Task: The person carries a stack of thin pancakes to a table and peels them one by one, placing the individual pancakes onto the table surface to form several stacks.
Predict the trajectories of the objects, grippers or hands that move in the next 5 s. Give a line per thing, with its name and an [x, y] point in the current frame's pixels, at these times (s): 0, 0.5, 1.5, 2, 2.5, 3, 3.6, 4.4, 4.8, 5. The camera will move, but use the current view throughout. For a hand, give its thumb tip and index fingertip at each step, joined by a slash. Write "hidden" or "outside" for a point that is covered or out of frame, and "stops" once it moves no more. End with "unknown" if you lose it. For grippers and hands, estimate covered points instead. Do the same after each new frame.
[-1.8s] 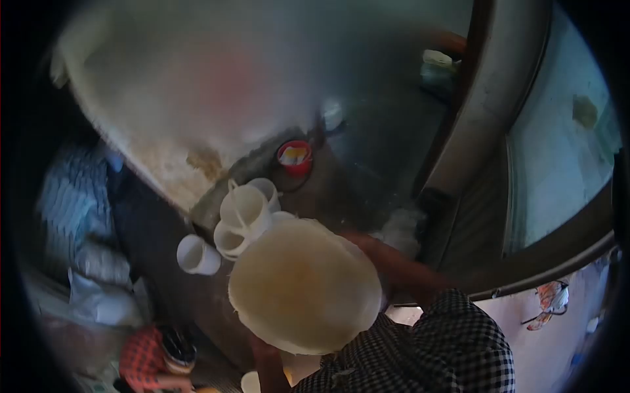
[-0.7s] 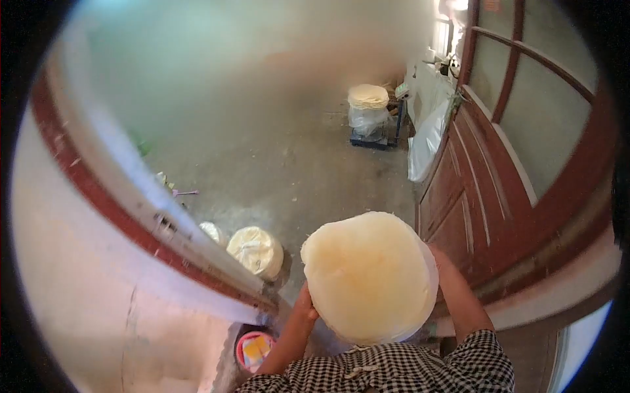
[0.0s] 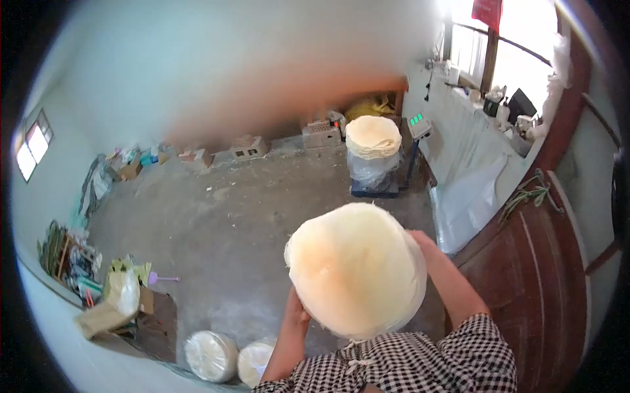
tall stack of thin pancakes: [355, 270] [305, 139] [279, 49] [290, 41] [291, 42] [275, 46] stops
thin pancake batch: hidden hidden hidden hidden hidden [279, 29] [301, 41] [287, 16] stops
left hand: [306, 276]/[318, 270] [274, 156]/[282, 155] [264, 67]/[268, 68] [279, 59]/[284, 61] [281, 64]/[284, 67] [280, 61]/[284, 64] [265, 84]/[260, 84] [257, 72]/[253, 77] [267, 77]/[261, 77] [270, 76]/[264, 76]
right hand: [400, 234]/[393, 237] [332, 131]/[330, 136] [293, 47]/[294, 51] [306, 30]/[308, 33] [291, 59]/[290, 53] [294, 53]/[292, 50] [310, 36]/[314, 38] [287, 54]/[290, 53] [275, 66]/[274, 62] [281, 64]/[280, 62]

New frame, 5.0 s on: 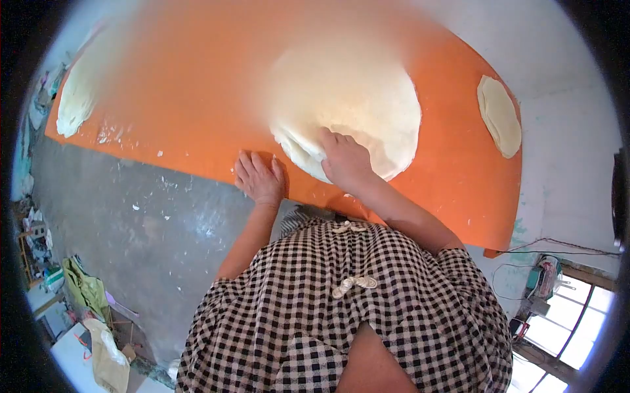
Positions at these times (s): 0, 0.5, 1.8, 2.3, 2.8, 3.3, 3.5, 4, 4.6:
tall stack of thin pancakes: [345, 113] [345, 113] [345, 113] [345, 113] [345, 113] [345, 113] [345, 113] [326, 93] [302, 99]
thin pancake batch: [340, 110] [426, 77] [539, 189] stops
thin pancake batch: hidden hidden hidden hidden [330, 48] [313, 45] [310, 38] outside [498, 32]
left hand: [273, 161]/[253, 153] [260, 158]/[247, 157] [251, 152]/[225, 143] [254, 150]/[228, 141] [245, 147]/[221, 139] [234, 150]/[210, 142] [232, 149]/[209, 143] [248, 146]/[238, 136] [200, 158]/[208, 152]
right hand: [329, 162]/[327, 136] [451, 84]/[445, 82] [300, 154]/[301, 118] [311, 153]/[313, 132] [310, 123]/[312, 122] [282, 137]/[289, 127] [296, 124]/[296, 122] [346, 14]/[339, 23] [461, 67]/[459, 69]

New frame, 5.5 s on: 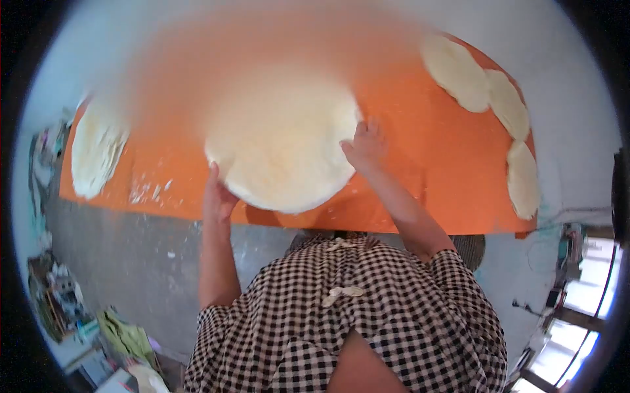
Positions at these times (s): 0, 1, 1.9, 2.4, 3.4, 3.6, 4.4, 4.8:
tall stack of thin pancakes: [282, 140] [279, 137] [285, 138] [286, 137] [266, 135] [273, 129] [266, 147] [256, 143]
thin pancake batch: hidden [284, 131] [300, 110] [496, 116] [541, 167] stops
thin pancake batch: hidden hidden hidden hidden [272, 128] [274, 110] outside outside
left hand: [213, 164]/[233, 156] [265, 172]/[270, 165] [244, 168]/[252, 165] [222, 170]/[234, 166] [254, 169]/[264, 164] [260, 169]/[263, 164] [229, 199]/[233, 188] [205, 202]/[226, 180]
right hand: [346, 143]/[363, 124] [274, 180]/[273, 155] [283, 109]/[284, 109] [521, 139]/[517, 139] [281, 165]/[280, 158] [279, 156]/[282, 153] outside [251, 207]/[247, 175]

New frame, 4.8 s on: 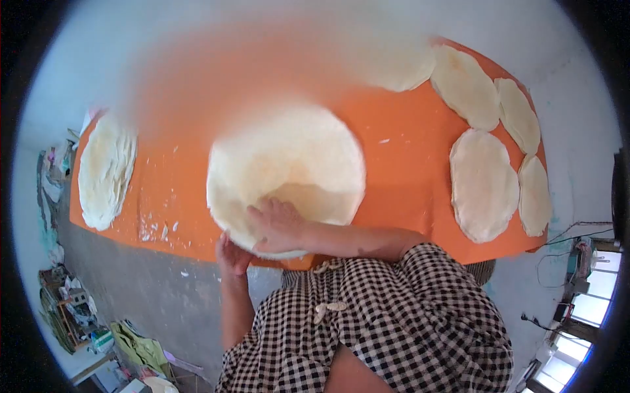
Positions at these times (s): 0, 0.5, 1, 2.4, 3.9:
tall stack of thin pancakes: [285, 180] [309, 169] [305, 169] [304, 170] [231, 194]
thin pancake batch: hidden [300, 162] [348, 129] [454, 151] [454, 151]
thin pancake batch: hidden hidden hidden [294, 166] [349, 33]
left hand: [221, 232]/[237, 216] [284, 210]/[286, 197] [262, 179]/[266, 173] [244, 192]/[266, 186] [167, 226]/[169, 215]
right hand: [261, 236]/[258, 211] [305, 213]/[305, 196] [368, 96]/[373, 96] [272, 208]/[272, 191] [380, 75]/[387, 78]

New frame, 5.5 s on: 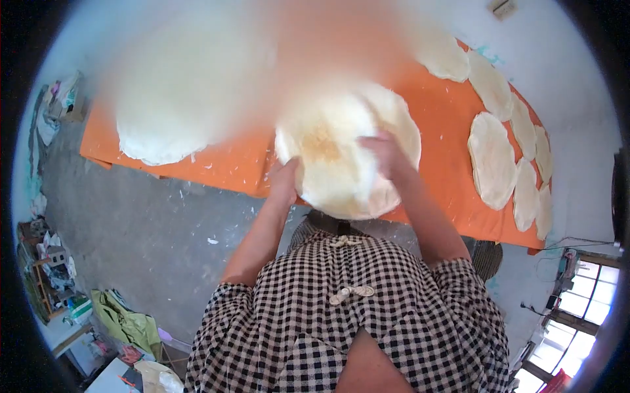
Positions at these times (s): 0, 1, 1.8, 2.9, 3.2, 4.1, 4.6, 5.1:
tall stack of thin pancakes: [340, 152] [335, 135] [341, 163] [347, 160] [349, 157] [329, 148] [333, 159] [335, 159]
thin pancake batch: [379, 142] [251, 18] stops
thin pancake batch: hidden hidden [340, 157] [345, 155] [375, 150] [430, 119] stops
left hand: [299, 159]/[296, 151] [277, 172]/[276, 169] [301, 168]/[302, 161] [305, 171]/[307, 165] [298, 161]/[300, 156] [252, 157]/[266, 155] [294, 172]/[296, 165] [297, 172]/[299, 164]
right hand: [365, 141]/[361, 135] [394, 63]/[394, 65] [316, 178]/[314, 173] [316, 174]/[321, 172] [341, 138]/[339, 136] [373, 139]/[374, 134] [308, 187]/[311, 170] [312, 173]/[315, 170]

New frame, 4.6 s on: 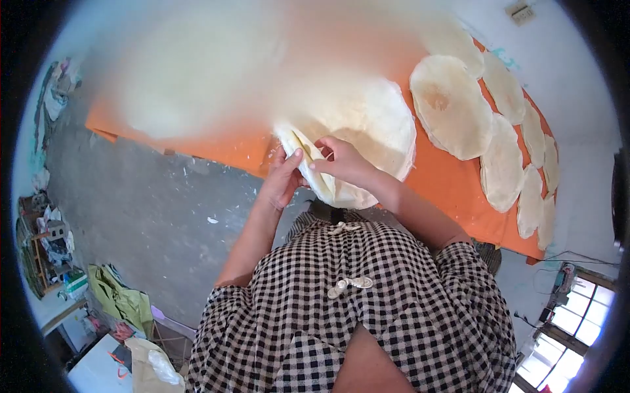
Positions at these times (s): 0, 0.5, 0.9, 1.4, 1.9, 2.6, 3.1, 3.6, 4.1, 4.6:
tall stack of thin pancakes: [346, 138] [347, 138] [330, 145] [333, 140] [329, 138] [339, 125] stops
thin pancake batch: [349, 132] [354, 134] [381, 87] [440, 26] [389, 50] stops
wide ragged stack of pancakes: [192, 74] [192, 74] [192, 74] [192, 74] [192, 74] [192, 74] [188, 59] [187, 63] [187, 66] [198, 64]
left hand: [297, 149]/[300, 140] [302, 148]/[304, 140] [277, 159]/[277, 156] [276, 160]/[277, 156] [276, 159]/[280, 158] [153, 149]/[162, 149] [162, 139]/[172, 137] [182, 118]/[187, 120] [173, 114]/[180, 115] [176, 107]/[187, 107]
right hand: [313, 166]/[317, 147] [319, 150]/[321, 147] [408, 46]/[403, 42] [482, 14]/[476, 12] [430, 121]/[428, 120] [266, 97]/[268, 104] [239, 77]/[241, 85] [227, 57]/[229, 62] [231, 74]/[230, 80] [241, 73]/[239, 79]

